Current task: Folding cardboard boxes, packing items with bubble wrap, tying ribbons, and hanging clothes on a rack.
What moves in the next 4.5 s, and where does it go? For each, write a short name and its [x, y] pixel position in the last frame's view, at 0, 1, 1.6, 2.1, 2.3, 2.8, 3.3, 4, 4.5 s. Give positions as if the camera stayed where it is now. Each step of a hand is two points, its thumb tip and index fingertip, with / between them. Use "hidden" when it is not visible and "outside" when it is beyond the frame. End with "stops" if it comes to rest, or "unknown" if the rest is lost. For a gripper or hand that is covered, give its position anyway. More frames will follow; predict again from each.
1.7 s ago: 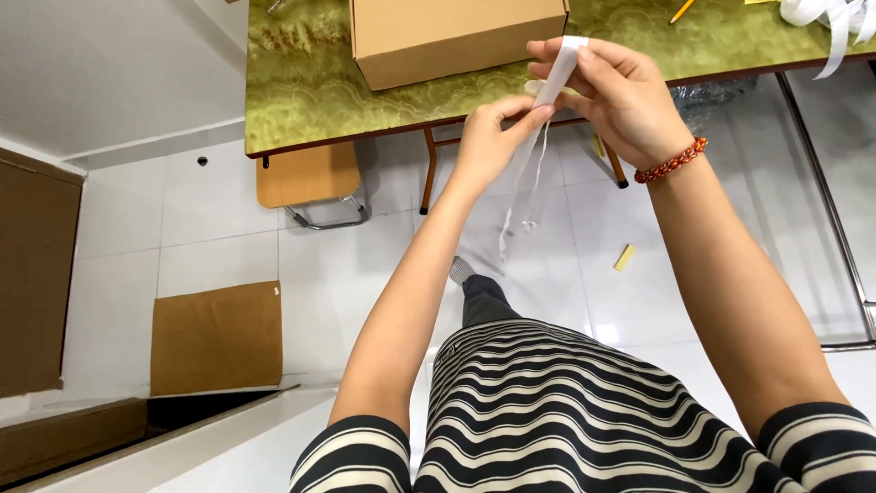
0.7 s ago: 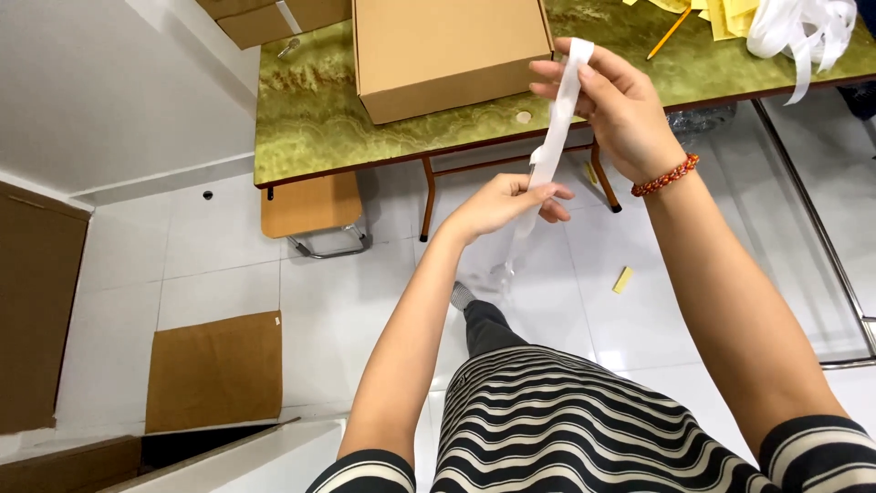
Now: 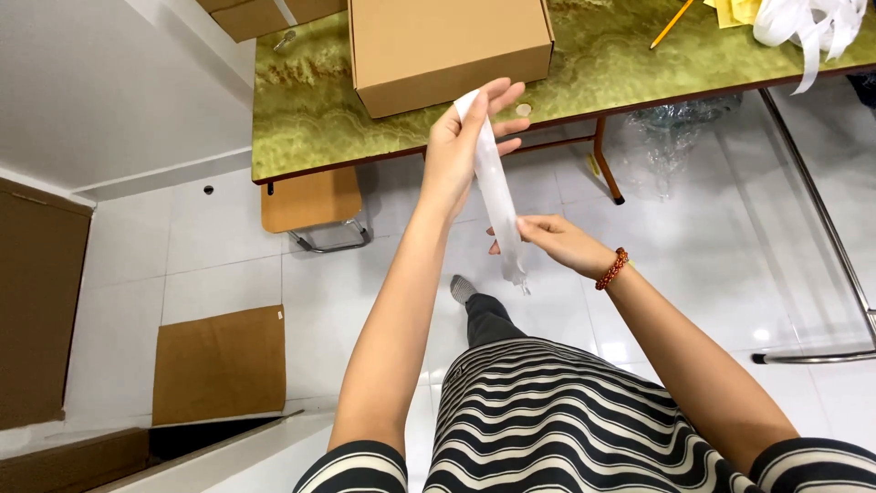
white ribbon: [493, 178] [545, 185] [584, 154] [528, 175] [511, 185] [538, 174] [694, 107] outside outside
left hand: [485, 94]/[508, 82] [481, 175]/[534, 175] [579, 193]/[592, 214] [536, 106]/[556, 100] [503, 97]/[521, 86] [530, 96]/[539, 83] [693, 37]/[686, 51] outside outside
right hand: [514, 222]/[492, 250] [535, 154]/[514, 152] [602, 101]/[589, 95] [515, 202]/[513, 231] [528, 228]/[509, 236] [559, 235]/[554, 239] [704, 164]/[703, 163] [842, 45]/[850, 41] [829, 19]/[839, 15]

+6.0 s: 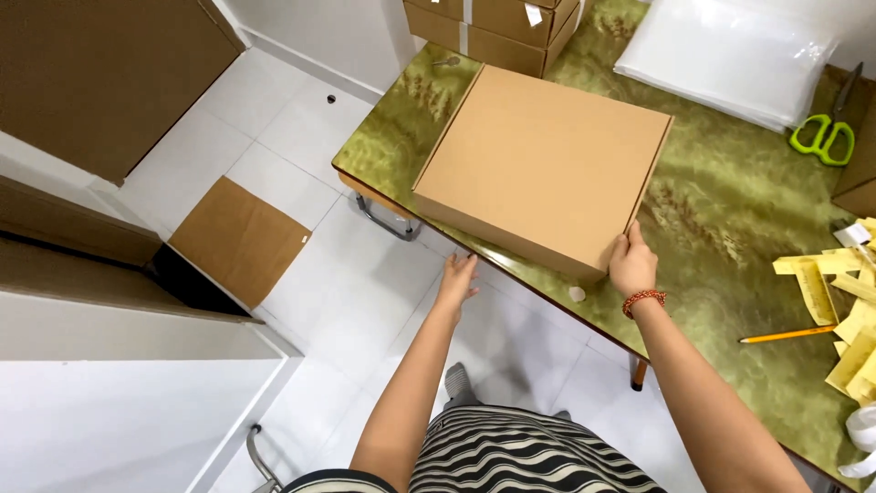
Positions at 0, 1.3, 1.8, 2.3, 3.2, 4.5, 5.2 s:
cardboard mailer box: [543, 164] [497, 185] [492, 156] [485, 126] [493, 122] [494, 130] [494, 130]
clear plastic zip bag: hidden hidden [491, 173] [491, 173] [491, 173] [488, 218] [488, 246]
left hand: [476, 255]/[454, 258] [404, 220]/[407, 215] [451, 92]/[411, 53] [475, 59]/[443, 25] [404, 188]/[413, 134] [386, 204]/[365, 188] [397, 309]/[393, 322]
right hand: [619, 235]/[629, 218] [573, 243]/[576, 240] [570, 238]/[580, 236] [564, 202]/[571, 203] [560, 207]/[566, 197] [583, 229]/[574, 222] [453, 319]/[447, 323]

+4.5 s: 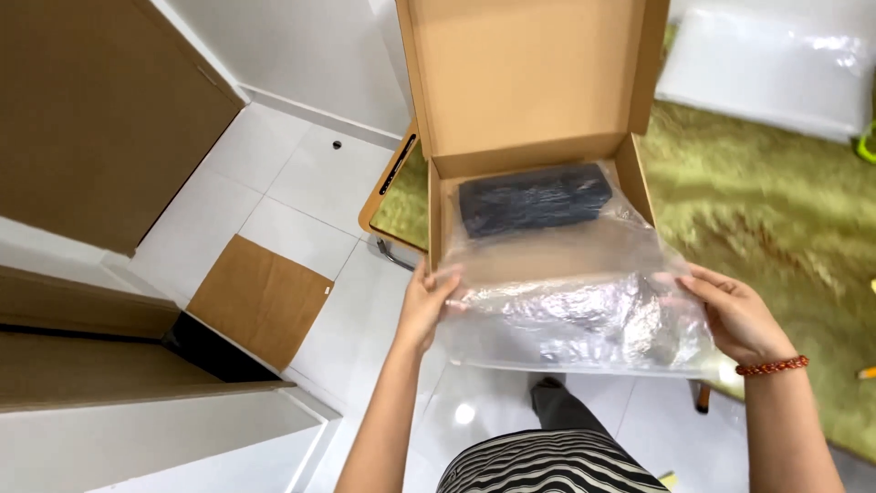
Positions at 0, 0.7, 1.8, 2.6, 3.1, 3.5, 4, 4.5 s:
clear plastic zip bag: [564, 274] [565, 305] [541, 303] [559, 318] [572, 318] [576, 322] [585, 319] [572, 305]
left hand: [456, 276]/[422, 256] [477, 386]/[472, 400] [419, 365]/[420, 387] [589, 428]/[586, 403] [519, 393]/[528, 378] [533, 343]/[537, 337] [541, 320]/[551, 305] [475, 226]/[483, 224]
right hand: [684, 282]/[669, 273] [554, 400]/[540, 399] [653, 399]/[637, 406] [717, 393]/[701, 411] [736, 397]/[717, 415] [552, 447]/[576, 409] [559, 350]/[561, 341] [554, 217]/[559, 231]

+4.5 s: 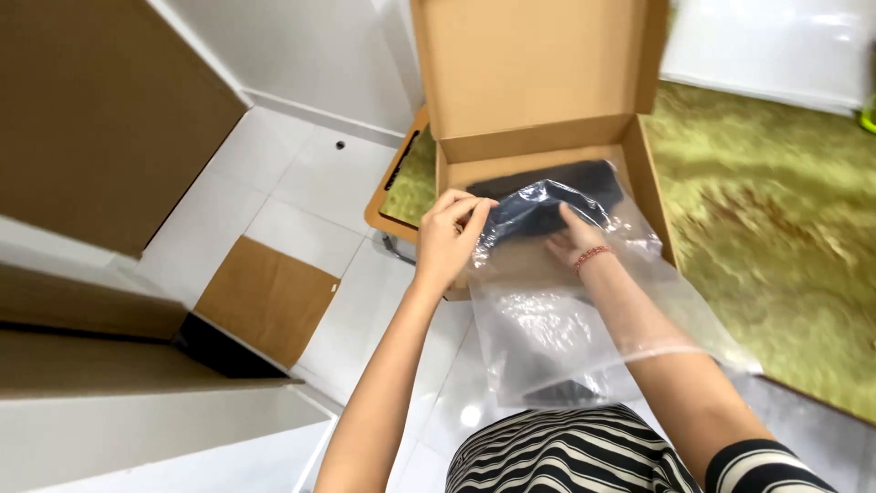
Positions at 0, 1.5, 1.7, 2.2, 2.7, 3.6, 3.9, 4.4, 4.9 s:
clear plastic zip bag: [582, 288] [616, 217] [593, 220] [506, 220] [517, 218] [509, 223] stops
black drawstring shorts: [545, 199] [564, 162] [591, 208] [649, 267] [748, 286] [603, 408] [692, 451] outside outside
left hand: [486, 203]/[494, 201] [421, 127]/[425, 132] [403, 138]/[402, 140] [344, 198]/[344, 199] [364, 229]/[364, 231] [612, 405]/[584, 337] [695, 434]/[643, 355] outside outside
right hand: [560, 204]/[565, 219] [574, 127]/[565, 143] [574, 167]/[574, 180] [630, 241]/[622, 247] [748, 254]/[740, 267] [646, 404]/[631, 360] [676, 477]/[651, 445] outside outside

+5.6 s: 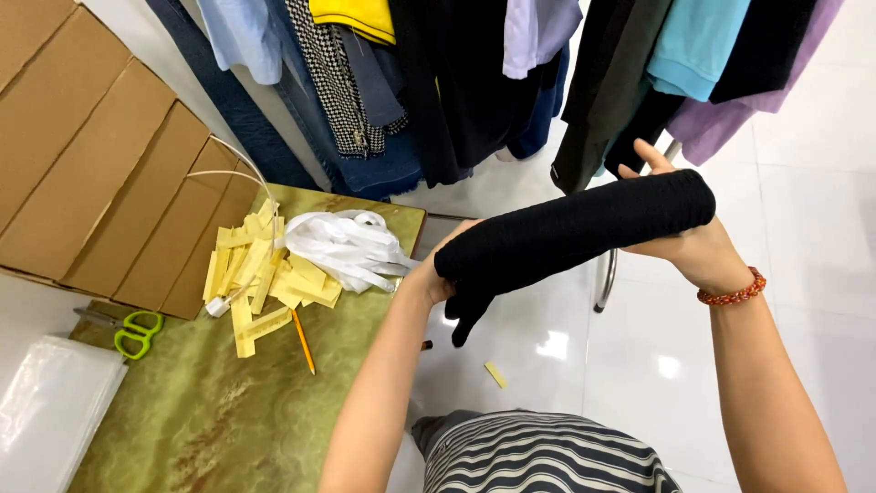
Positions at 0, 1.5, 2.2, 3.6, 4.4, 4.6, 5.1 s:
black drawstring shorts: [575, 236] [568, 265] [571, 257] [598, 249] [582, 207] [594, 196] [576, 140]
left hand: [486, 219]/[504, 216] [483, 216]/[452, 203] [492, 194]/[453, 200] [548, 177]/[490, 165] [502, 169]/[522, 147] [486, 162]/[495, 150] [478, 9]/[471, 13]
right hand: [618, 245]/[637, 148] [636, 165]/[633, 164] [606, 250]/[646, 131] [658, 169]/[664, 139] [702, 66]/[711, 103] [764, 41]/[757, 72] [821, 1]/outside

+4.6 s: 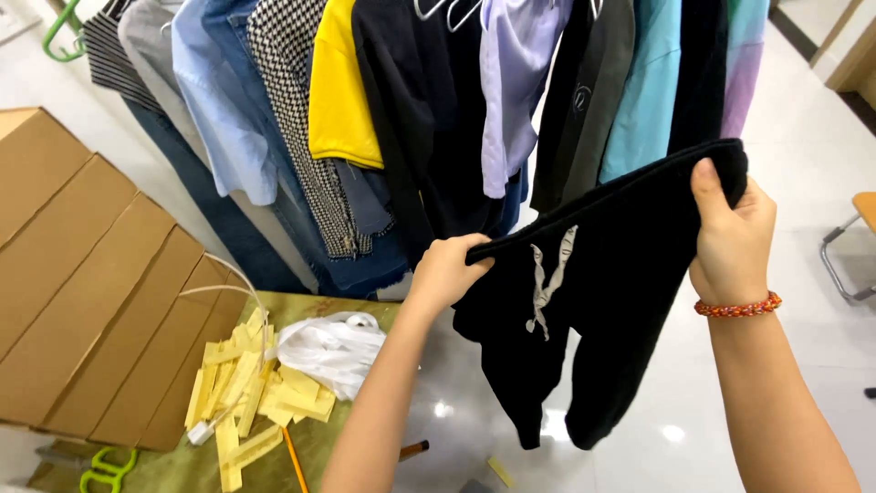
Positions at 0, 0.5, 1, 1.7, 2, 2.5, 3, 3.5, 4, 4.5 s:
black drawstring shorts: [589, 288] [567, 243] [505, 176] [508, 143] [499, 158] [505, 161] [503, 165] [512, 160] [531, 187] [583, 262]
silver wire hanger: hidden outside outside outside outside outside outside outside outside [678, 117]
left hand: [488, 263]/[493, 251] [472, 146]/[465, 148] [502, 78]/[506, 65] [497, 60]/[492, 49] [492, 57]/[439, 46] [518, 68]/[497, 39] [518, 72]/[502, 68] [523, 63]/[520, 63] [538, 91]/[548, 93] [607, 145]/[619, 136]
right hand: [700, 164]/[701, 184] [734, 136]/[734, 132] [592, 81]/[599, 59] outside outside outside outside outside [654, 65]/[648, 62] [742, 285]/[709, 308]

